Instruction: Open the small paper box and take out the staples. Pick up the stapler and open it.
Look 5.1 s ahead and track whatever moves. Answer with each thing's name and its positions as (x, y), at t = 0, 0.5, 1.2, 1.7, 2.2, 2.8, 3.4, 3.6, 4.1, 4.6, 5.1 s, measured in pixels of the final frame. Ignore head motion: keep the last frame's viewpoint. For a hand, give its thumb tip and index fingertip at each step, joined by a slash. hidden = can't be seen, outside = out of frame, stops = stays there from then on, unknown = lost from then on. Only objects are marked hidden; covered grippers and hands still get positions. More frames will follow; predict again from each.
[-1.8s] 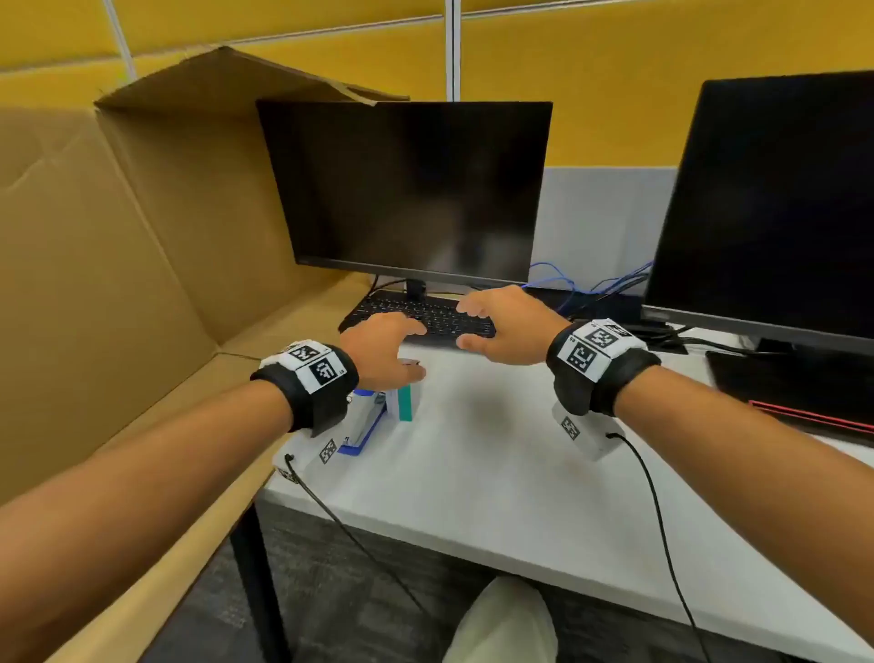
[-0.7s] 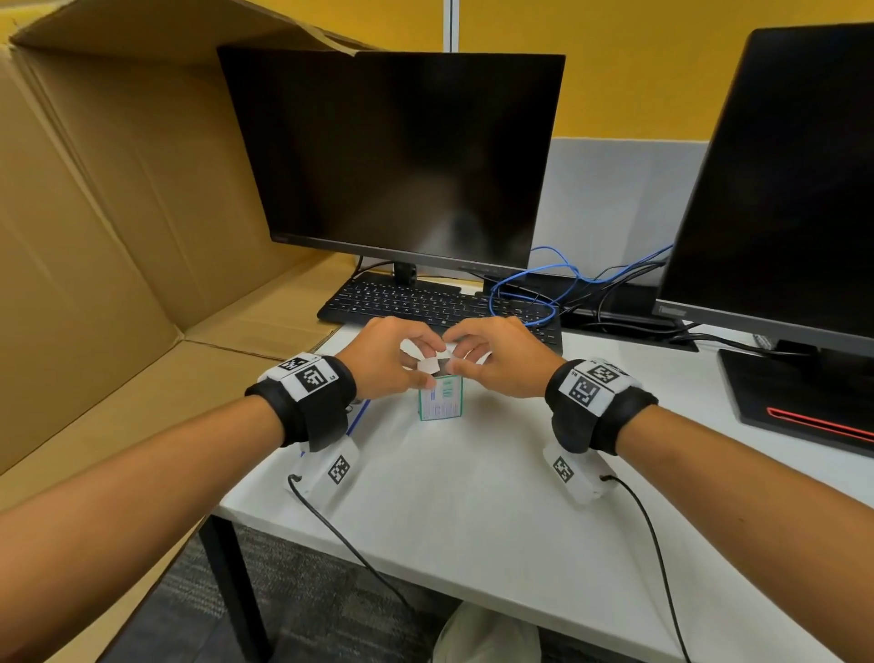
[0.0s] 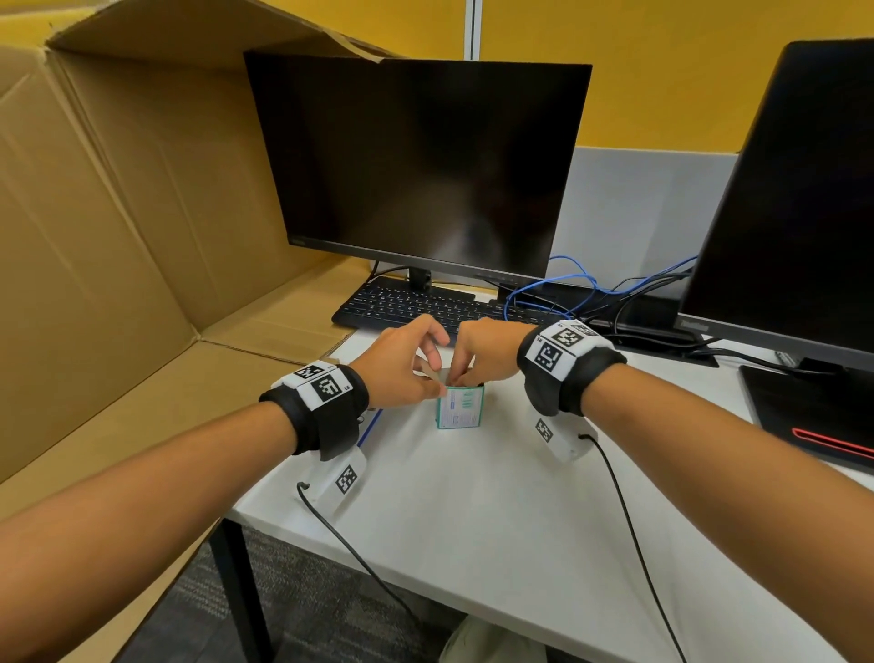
blue and white stapler: (369, 427) (369, 427) (369, 427) (369, 427) (369, 427) (369, 427) (369, 427) (369, 427) (348, 446) (409, 462) (568, 492)
silver strip of staples: hidden hidden hidden (453, 365) (483, 323) (479, 341) (464, 345) (459, 347) (466, 364) (498, 401) (601, 433)
left hand: (445, 392)/(448, 348) (445, 391)/(446, 348) (448, 392)/(449, 346) (452, 395)/(457, 336) (466, 394)/(454, 340) (460, 394)/(463, 352) (423, 410)/(420, 374) (422, 411)/(417, 375) (369, 418)/(377, 371) (425, 453)/(425, 429) (562, 463)/(568, 443)
right hand: (459, 380)/(452, 389) (466, 379)/(466, 389) (461, 374)/(456, 386) (465, 364)/(463, 371) (483, 319)/(482, 322) (489, 349)/(466, 318) (472, 347)/(464, 342) (466, 342)/(457, 339) (482, 350)/(481, 349) (499, 393)/(516, 382) (629, 431)/(582, 437)

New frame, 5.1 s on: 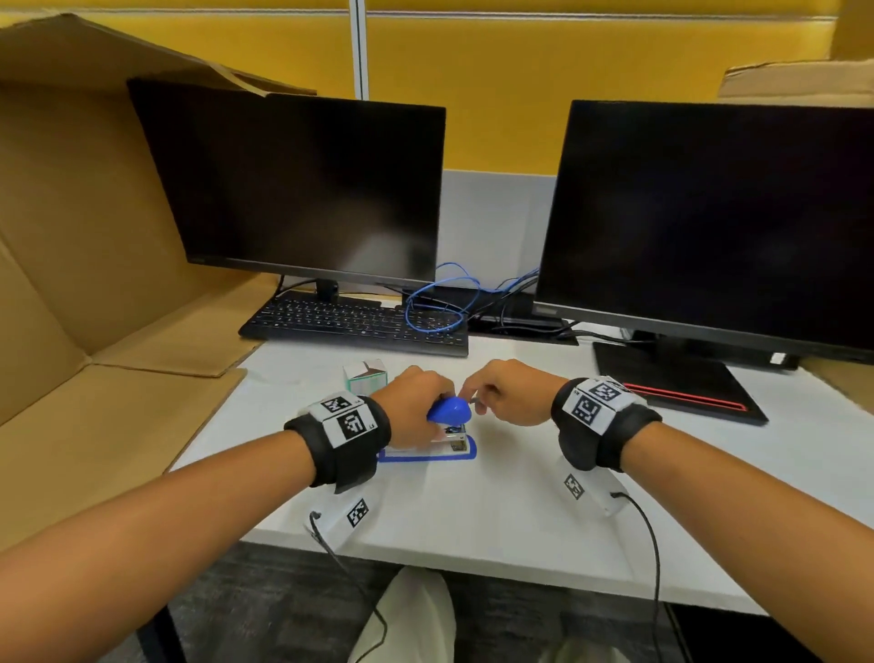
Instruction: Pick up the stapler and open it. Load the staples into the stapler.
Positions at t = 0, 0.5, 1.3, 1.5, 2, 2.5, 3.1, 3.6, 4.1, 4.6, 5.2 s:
blue and white stapler: (430, 435) (472, 426) (449, 436) (446, 436) (453, 436) stops
silver strip of staples: (474, 399) hidden hidden hidden hidden hidden (493, 389) (470, 404) (458, 422) stops
left hand: (443, 426)/(449, 411) (477, 406)/(475, 381) (384, 406)/(374, 392) (362, 426)/(352, 416) (412, 430)/(427, 426) (434, 438)/(449, 424) (433, 437)/(448, 422) (434, 438)/(446, 422) (436, 439)/(448, 421) (435, 438)/(448, 422) (442, 426)/(455, 428)
right hand: (493, 394)/(461, 405) (492, 433)/(490, 422) (480, 437)/(480, 423) (479, 436)/(479, 422) (476, 436)/(477, 423) (473, 433)/(483, 436) (505, 392)/(481, 381) (472, 406)/(458, 399) (462, 428)/(454, 403) (460, 429)/(453, 400) (464, 419)/(453, 409)

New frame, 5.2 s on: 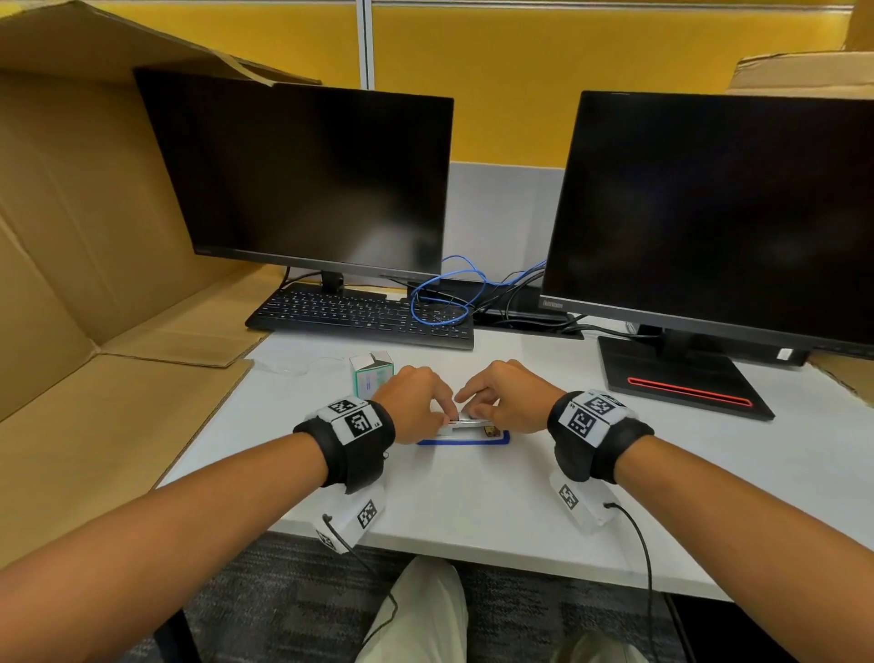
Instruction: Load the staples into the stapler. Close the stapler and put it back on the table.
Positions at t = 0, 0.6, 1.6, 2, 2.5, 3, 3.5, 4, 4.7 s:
left hand: (447, 418)/(460, 421) (465, 397)/(456, 397) (463, 419)/(463, 412) (463, 414)/(461, 410) (464, 414)/(463, 410) (418, 438)/(417, 420) (384, 424)/(386, 408) (421, 393)/(420, 364) (483, 422)/(482, 393)
right hand: (470, 411)/(459, 401) (470, 397)/(461, 383) (471, 416)/(467, 402) (472, 408)/(466, 392) (472, 414)/(466, 397) (488, 423)/(483, 400) (486, 427)/(484, 416) (486, 429)/(487, 417) (495, 428)/(501, 396)

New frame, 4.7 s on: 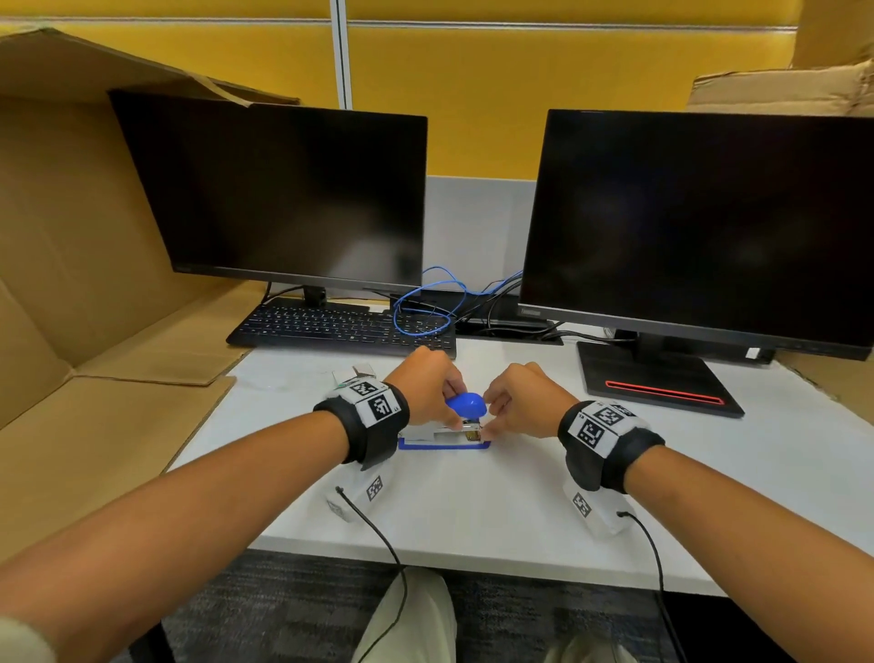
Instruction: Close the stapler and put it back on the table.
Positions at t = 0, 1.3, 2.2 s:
small white and teal paper box: (352, 380) (277, 382) (251, 377)
blue and white stapler: (447, 427) (338, 431) (283, 426)
left hand: (465, 430)/(464, 401) (291, 382)/(300, 373) (283, 383)/(286, 368)
right hand: (477, 436)/(483, 404) (365, 417)/(357, 409) (302, 410)/(299, 400)

